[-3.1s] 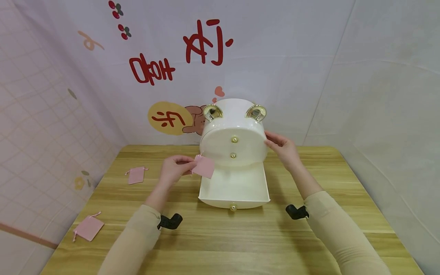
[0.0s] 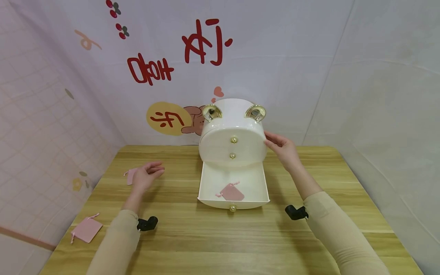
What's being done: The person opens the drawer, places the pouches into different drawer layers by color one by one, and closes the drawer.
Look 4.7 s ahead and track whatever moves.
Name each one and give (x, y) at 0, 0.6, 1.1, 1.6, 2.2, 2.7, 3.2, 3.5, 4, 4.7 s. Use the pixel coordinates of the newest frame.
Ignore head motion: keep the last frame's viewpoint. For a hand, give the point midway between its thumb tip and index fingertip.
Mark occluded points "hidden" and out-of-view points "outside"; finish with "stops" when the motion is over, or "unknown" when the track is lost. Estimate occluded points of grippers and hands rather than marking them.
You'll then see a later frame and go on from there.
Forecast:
pink drawstring pouch: (132, 176) (132, 176) (132, 176) (135, 175) (139, 177) (143, 178) (155, 179) (161, 178) (177, 174) (204, 176)
left hand: (161, 167) (139, 168) (131, 169) (130, 174) (132, 178) (136, 179) (147, 177) (154, 176) (170, 170) (197, 171)

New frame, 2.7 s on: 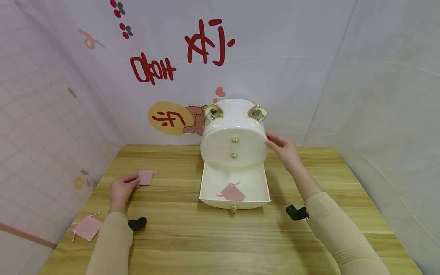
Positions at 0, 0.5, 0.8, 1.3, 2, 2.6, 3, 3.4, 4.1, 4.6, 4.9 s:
pink drawstring pouch: (145, 177) (156, 178) (162, 177) (179, 173) (205, 175) (222, 176) (230, 177) (236, 176) (234, 183) (230, 189) (230, 189)
left hand: (138, 178) (149, 176) (155, 175) (172, 169) (199, 171) (217, 172) (225, 173) (230, 173) (233, 178) (224, 176) (217, 173)

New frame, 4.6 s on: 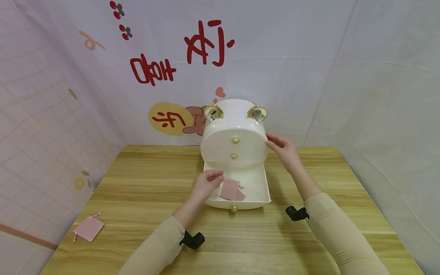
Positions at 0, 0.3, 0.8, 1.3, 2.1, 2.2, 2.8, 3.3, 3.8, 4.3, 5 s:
left hand: (224, 176) (217, 173) (191, 172) (154, 176) (102, 198) (100, 201) (88, 212) (87, 216) (89, 219) (92, 220) (92, 217)

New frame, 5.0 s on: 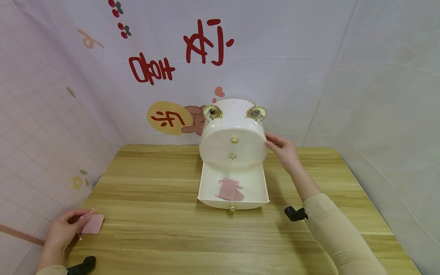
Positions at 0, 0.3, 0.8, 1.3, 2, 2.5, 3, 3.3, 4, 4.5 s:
pink drawstring pouch: (92, 224) (92, 221) (103, 209) (136, 195) (175, 176) (202, 177) (225, 180) (233, 181) (239, 183) (232, 188)
left hand: (90, 216) (87, 215) (98, 204) (131, 188) (172, 168) (200, 167) (224, 168) (234, 170) (240, 173) (237, 173)

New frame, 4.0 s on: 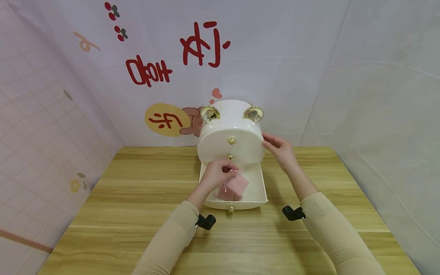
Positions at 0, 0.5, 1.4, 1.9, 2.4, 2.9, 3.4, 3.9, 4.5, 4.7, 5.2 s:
left hand: (238, 173) (235, 174) (230, 180) (229, 193) (234, 209) (235, 218) (235, 216) (232, 211) (232, 211) (233, 209) (233, 197)

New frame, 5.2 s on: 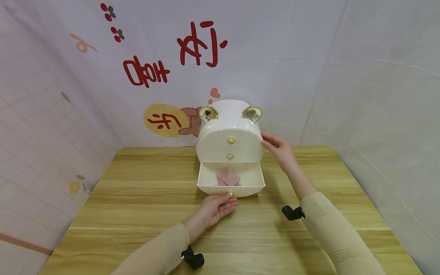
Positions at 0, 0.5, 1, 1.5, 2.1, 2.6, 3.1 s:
white drawer with gold knob: (231, 180) (231, 177) (231, 173) (230, 171) stops
left hand: (233, 197) (232, 190) (232, 183) (231, 178) (231, 173) stops

